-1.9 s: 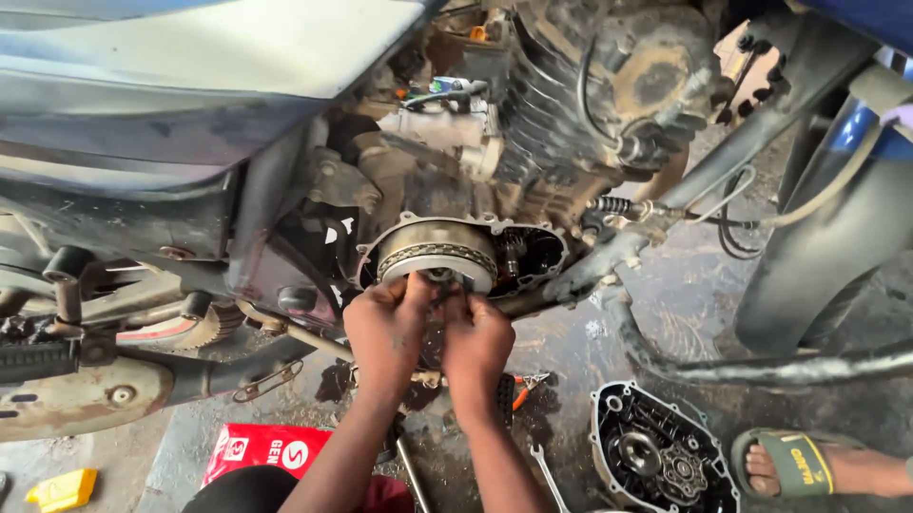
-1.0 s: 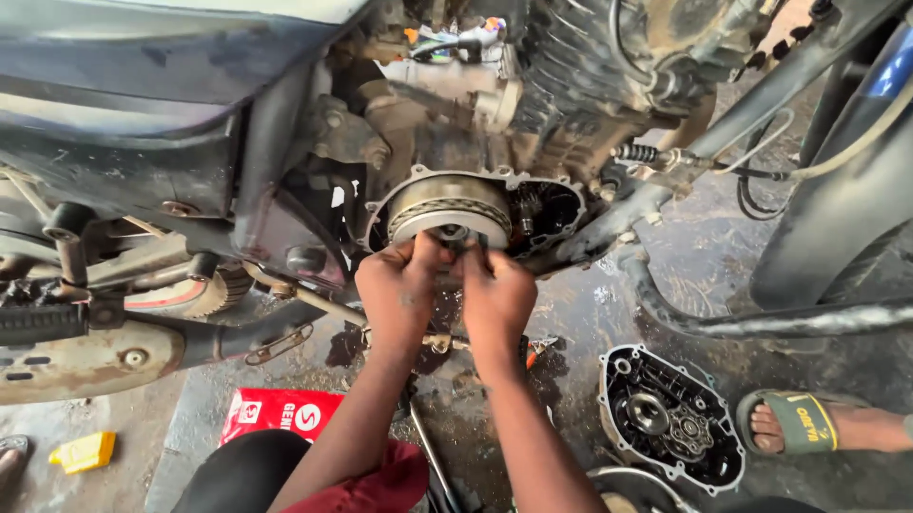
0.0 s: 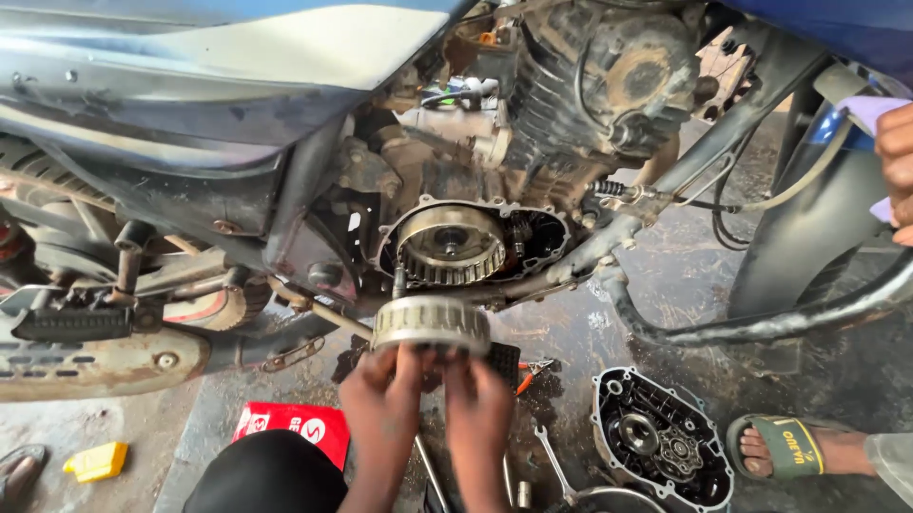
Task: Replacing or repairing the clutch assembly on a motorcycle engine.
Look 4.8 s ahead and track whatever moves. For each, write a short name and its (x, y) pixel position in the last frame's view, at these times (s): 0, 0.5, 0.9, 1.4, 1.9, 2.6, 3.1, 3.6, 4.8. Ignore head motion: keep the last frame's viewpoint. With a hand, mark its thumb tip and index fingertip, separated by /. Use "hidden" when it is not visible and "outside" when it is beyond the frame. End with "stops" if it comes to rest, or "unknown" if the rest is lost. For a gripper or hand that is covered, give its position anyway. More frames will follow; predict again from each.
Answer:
round metal clutch plate pack: (431, 329) (389, 356) (394, 351) (381, 344) (331, 347) (315, 393) (308, 418) (309, 411) (304, 416)
left hand: (410, 343)/(426, 351) (370, 377)/(393, 389) (371, 382)/(371, 357) (384, 382)/(375, 352) (327, 365)/(354, 369) (293, 408)/(324, 421) (292, 417)/(324, 426) (296, 411)/(322, 442) (303, 429)/(320, 456)
right hand: (453, 355)/(442, 363) (462, 430)/(404, 417) (395, 421)/(389, 384) (388, 394)/(380, 369) (412, 410)/(385, 381) (401, 423)/(386, 387) (356, 414)/(334, 386) (337, 418)/(346, 401) (325, 404)/(320, 385)

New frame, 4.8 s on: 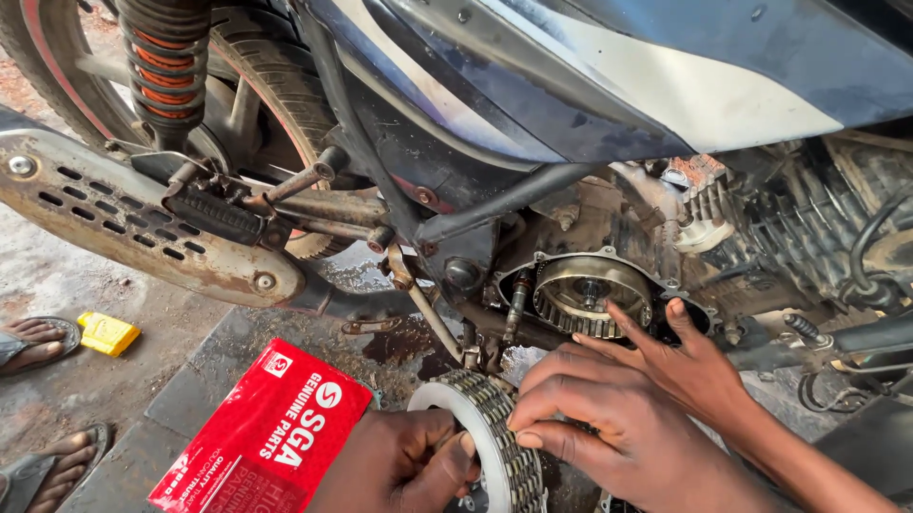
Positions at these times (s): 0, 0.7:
left hand: (466, 449)/(458, 479) (480, 467)/(471, 480)
right hand: (525, 446)/(525, 423) (517, 422)/(500, 397)

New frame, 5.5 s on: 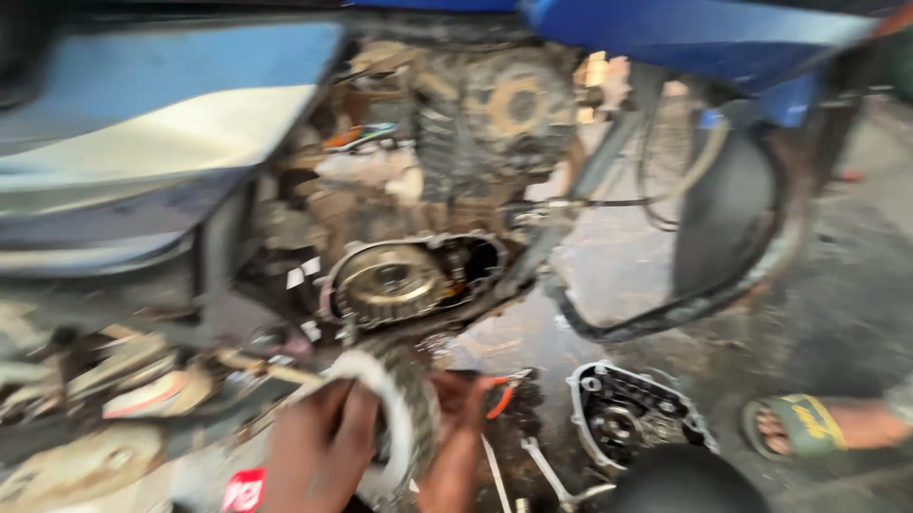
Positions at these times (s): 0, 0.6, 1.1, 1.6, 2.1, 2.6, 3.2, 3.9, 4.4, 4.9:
round metal clutch plate pack: (385, 409) (370, 340) (406, 338) (392, 323) (382, 312) (381, 310) (384, 309) stops
left hand: (367, 384)/(372, 406) (363, 339)/(386, 363) (399, 344)/(413, 361) (384, 343)/(391, 356) (378, 330)/(387, 348) (380, 326)/(386, 346) (382, 323)/(386, 345) (386, 321)/(390, 343) stops
right hand: (507, 493)/(476, 486) (417, 404)/(407, 376) (401, 380)/(395, 367) (403, 360)/(390, 345) (425, 324)/(379, 353) (425, 325)/(378, 346) (428, 322)/(379, 346) (428, 319)/(381, 344) stops

